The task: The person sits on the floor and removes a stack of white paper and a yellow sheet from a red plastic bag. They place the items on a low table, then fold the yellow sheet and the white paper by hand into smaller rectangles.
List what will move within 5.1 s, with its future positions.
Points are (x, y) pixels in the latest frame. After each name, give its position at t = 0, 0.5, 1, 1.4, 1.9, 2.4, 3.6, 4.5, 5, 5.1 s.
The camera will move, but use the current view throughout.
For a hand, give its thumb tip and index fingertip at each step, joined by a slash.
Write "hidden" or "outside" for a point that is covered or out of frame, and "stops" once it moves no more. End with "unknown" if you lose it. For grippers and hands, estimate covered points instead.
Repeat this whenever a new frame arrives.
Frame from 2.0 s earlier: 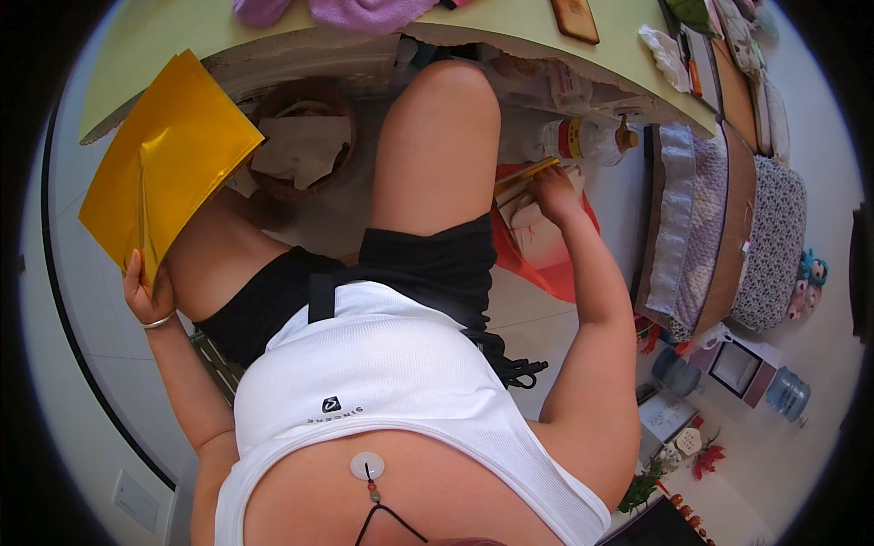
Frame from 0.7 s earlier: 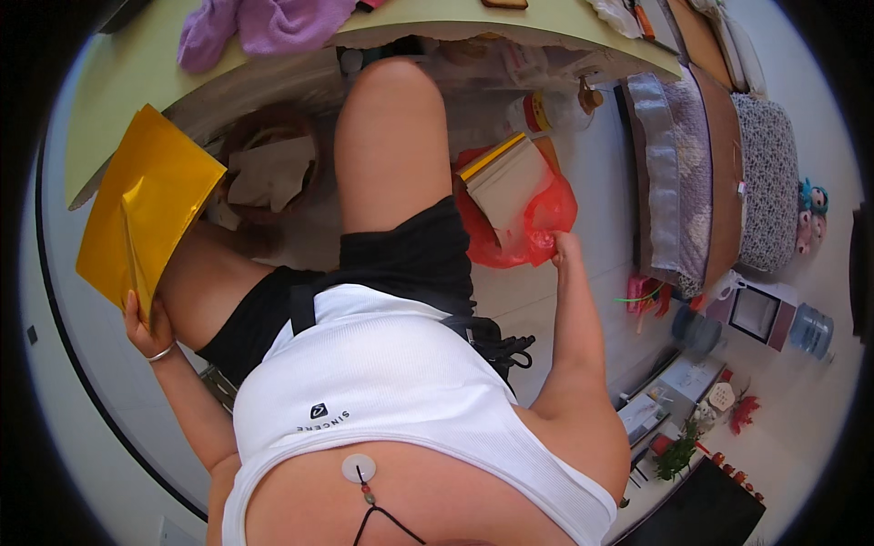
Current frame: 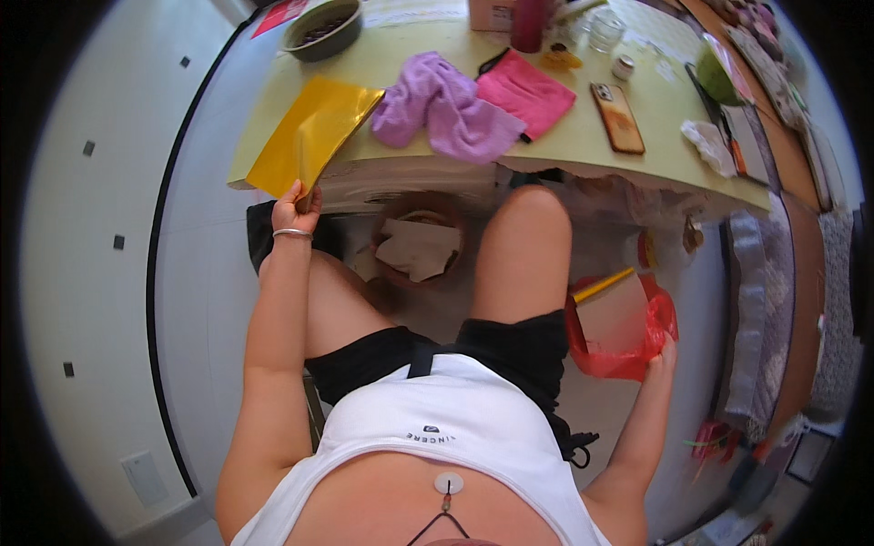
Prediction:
red plastic bag: (625, 334) (620, 336) (621, 335) (628, 330) (629, 337) (654, 348) (409, 309) (402, 284) (408, 288) (410, 288)
thick stack of white and gold paper: (610, 308) (610, 308) (610, 308) (610, 308) (616, 310) (628, 323) (400, 291) (365, 295) (353, 307) (354, 306)
left hand: (292, 181)/(293, 177) (316, 159)/(330, 163) (500, 259)/(507, 253) (585, 350)/(578, 336) (573, 317)/(565, 313) (594, 287)/(568, 295) (344, 297)/(347, 256) (341, 298)/(306, 256) (392, 376)/(392, 361) (388, 386)/(389, 374)
right hand: (659, 325)/(655, 317) (660, 331)/(654, 325) (624, 321)/(659, 316) (617, 315)/(626, 311) (689, 336)/(679, 325) (744, 353)/(732, 322) (674, 426)/(556, 116) (479, 325)/(488, 321) (462, 351)/(478, 341) (467, 345)/(482, 337)

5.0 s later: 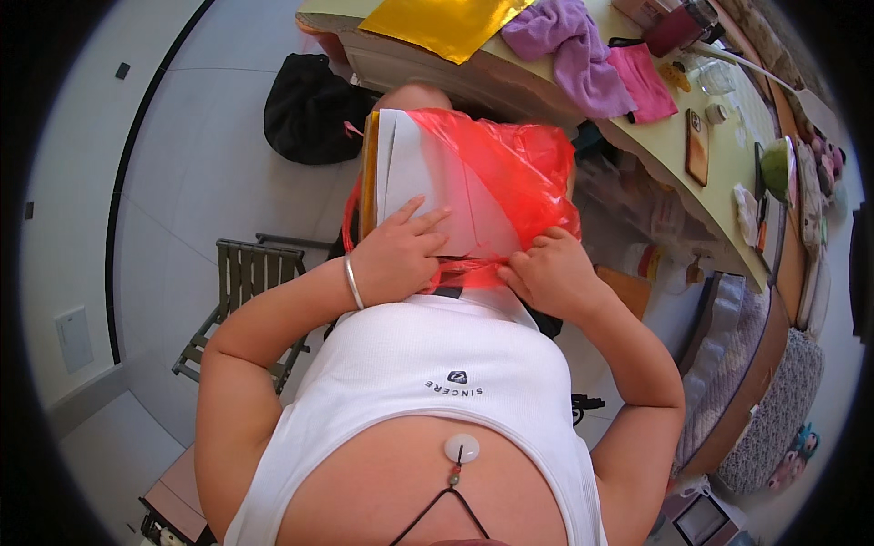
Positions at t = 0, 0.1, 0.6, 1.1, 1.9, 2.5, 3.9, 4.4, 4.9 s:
red plastic bag: (485, 191) (486, 191) (473, 191) (455, 182) (430, 193) (432, 190) (451, 175) (410, 168) (399, 181)
thick stack of white and gold paper: (430, 184) (432, 184) (425, 182) (425, 175) (415, 203) (415, 203) (448, 203) (394, 187) (389, 197)
left hand: (428, 276)/(435, 260) (420, 285)/(426, 273) (382, 285)/(383, 276) (362, 197)/(363, 178) (345, 161)/(350, 169) (362, 161)/(341, 139) (391, 172)/(409, 137) (319, 175)/(346, 144) (326, 201)/(342, 174)
right hand: (511, 275)/(527, 272) (518, 271)/(532, 269) (545, 229)/(541, 187) (505, 94)/(485, 62) (388, 156)/(388, 145) (406, 161)/(404, 140) (593, 152)/(561, 151) (534, 131)/(500, 138) (493, 104)/(458, 109)

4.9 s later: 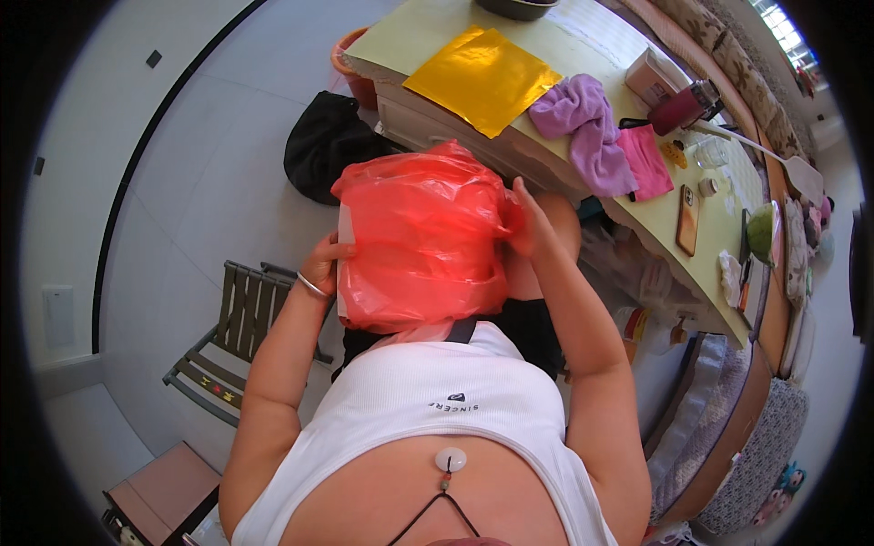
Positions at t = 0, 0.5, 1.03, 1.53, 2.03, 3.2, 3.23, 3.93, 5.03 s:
red plastic bag: (423, 239) (422, 243) (442, 255) (588, 273) (537, 265) (584, 286) (585, 286) (621, 302) (623, 361)
thick stack of white and gold paper: (412, 253) (419, 266) (439, 280) (566, 289) (532, 280) (575, 298) (575, 299) (602, 301) (608, 362)
left hand: (354, 247)/(369, 223) (373, 266)/(395, 213) (410, 257)/(437, 179) (541, 257)/(579, 216) (502, 258)/(512, 238) (538, 280)/(547, 256) (538, 281)/(547, 256) (614, 263)/(618, 225) (613, 322)/(616, 329)
right hand: (515, 178)/(483, 178) (467, 175)/(466, 151) (432, 151)/(431, 172) (559, 126)/(558, 126) (530, 149)/(528, 125) (621, 351)/(605, 324) (617, 348)/(603, 324) (620, 348)/(619, 325) (646, 389)/(632, 360)

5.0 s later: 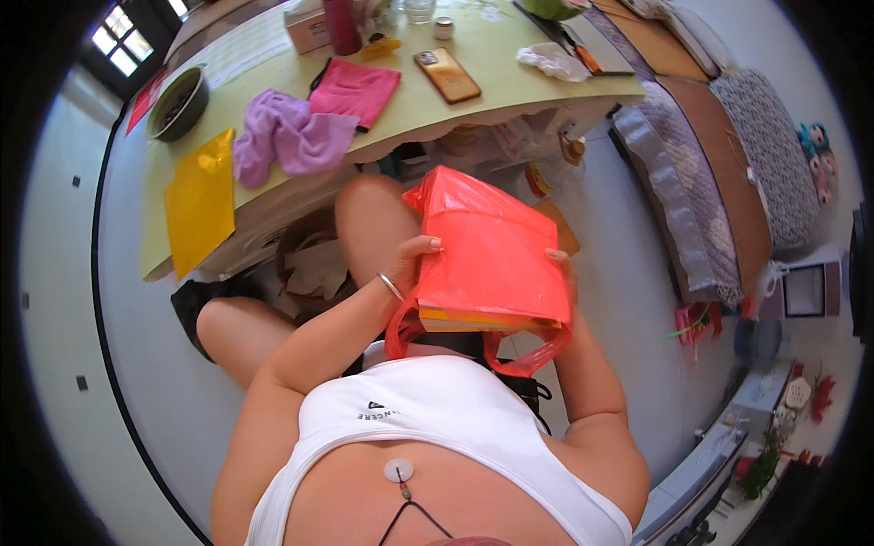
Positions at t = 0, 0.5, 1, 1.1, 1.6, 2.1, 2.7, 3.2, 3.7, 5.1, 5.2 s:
red plastic bag: (489, 259) (541, 252) (530, 243) (528, 239) (520, 247) (485, 234) stops
thick stack of white and gold paper: (492, 266) (541, 253) (528, 244) (527, 240) (520, 248) hidden hidden hidden hidden hidden hidden
purple towel: (289, 136) (289, 136) (289, 136) (289, 136) (289, 136) (289, 136) (236, 110) (126, 195) (150, 218) stops
pink cloth with black trim: (355, 90) (355, 90) (355, 90) (355, 90) (355, 90) (355, 90) (355, 90) (355, 90) (355, 90) (508, 10) (498, 5)
left hand: (440, 242)/(465, 236) (494, 241)/(494, 239) (478, 246)/(474, 251) (474, 246)/(470, 247) (343, 229)/(337, 200) (220, 237)/(189, 228) (244, 230)/(211, 212) (254, 225)/(219, 200) (238, 245)/(207, 212) (227, 248)/(206, 225) (225, 251)/(205, 227)
right hand: (552, 250)/(519, 237) (570, 266)/(559, 248) (544, 263)/(544, 260) (542, 260)/(546, 256) (535, 248)/(561, 226) (290, 150)/(288, 105) (224, 81)/(224, 77) (129, 182)/(129, 172) (209, 162)/(196, 138) (520, 21)/(518, 11) (504, 22)/(509, 7)

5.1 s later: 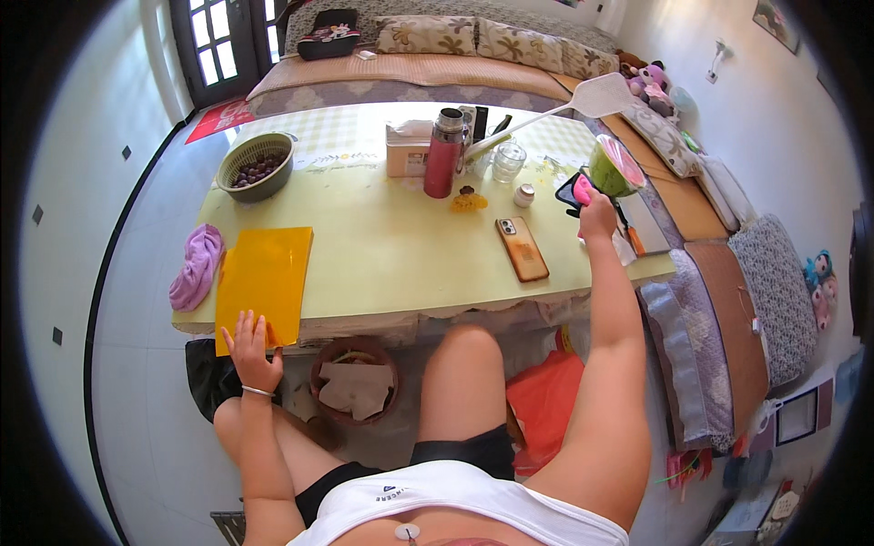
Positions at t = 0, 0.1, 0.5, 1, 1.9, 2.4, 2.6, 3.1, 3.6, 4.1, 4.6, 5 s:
gold foil sheets with white backs: (264, 287) (264, 287) (264, 287) (264, 287) (264, 287) (260, 285) (257, 280) (304, 279) (332, 242) (334, 232) (332, 240) (329, 252)
pink cloth with black trim: (580, 191) (572, 183) (558, 213) stops
left hand: (274, 347)/(260, 318) (271, 348)/(259, 320) (257, 336)/(259, 316) (259, 328)/(262, 309) (264, 324)/(265, 305) (268, 320)/(271, 303) (268, 315)/(270, 298) (255, 322)/(250, 306) (275, 263)/(277, 253) (284, 268)/(281, 249) (286, 275)/(285, 260) (283, 268)/(282, 253)
right hand: (586, 200)/(586, 189) (571, 198)/(578, 183) (508, 210)/(510, 198) (450, 284)/(449, 276) (360, 357)/(359, 353) (347, 371)/(339, 356) (331, 347)/(325, 338) (340, 267)/(343, 238) (382, 245)/(382, 231) (384, 240)/(386, 223) (389, 242)/(387, 227) (396, 237)/(383, 225)

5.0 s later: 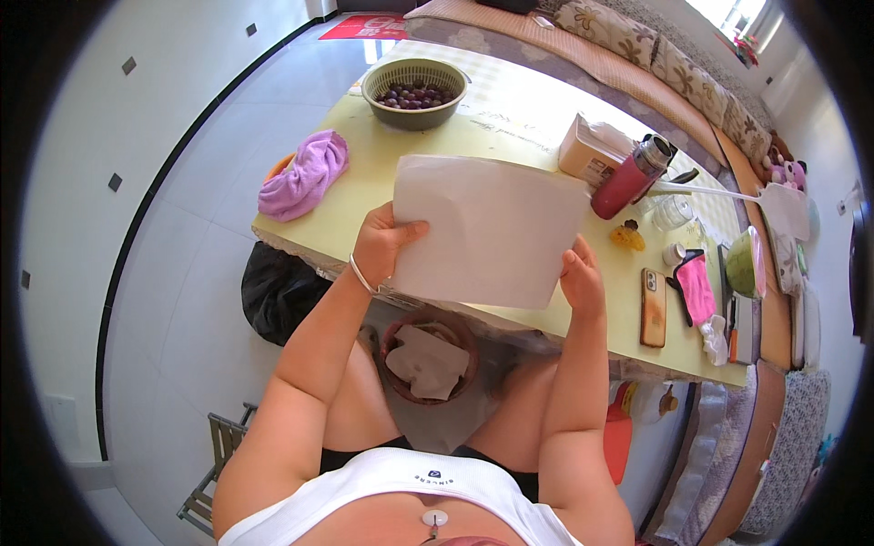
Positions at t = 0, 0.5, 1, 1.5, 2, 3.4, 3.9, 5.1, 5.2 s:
gold foil sheets with white backs: (485, 231) (484, 239) (486, 254) (484, 262) (485, 262) (486, 255) (486, 253) (488, 262) (486, 263)
left hand: (425, 227)/(430, 208) (435, 244)/(434, 229) (461, 294)/(471, 289) (494, 349)/(490, 354) (454, 276)/(447, 234) (462, 314)/(485, 278) (461, 294)/(486, 278) (463, 308)/(479, 298) (463, 310)/(479, 298)
right hand: (567, 252)/(553, 228) (575, 231)/(556, 216) (551, 235)/(550, 219) (538, 244)/(548, 215) (559, 246)/(555, 235) (551, 232)/(551, 221) stops

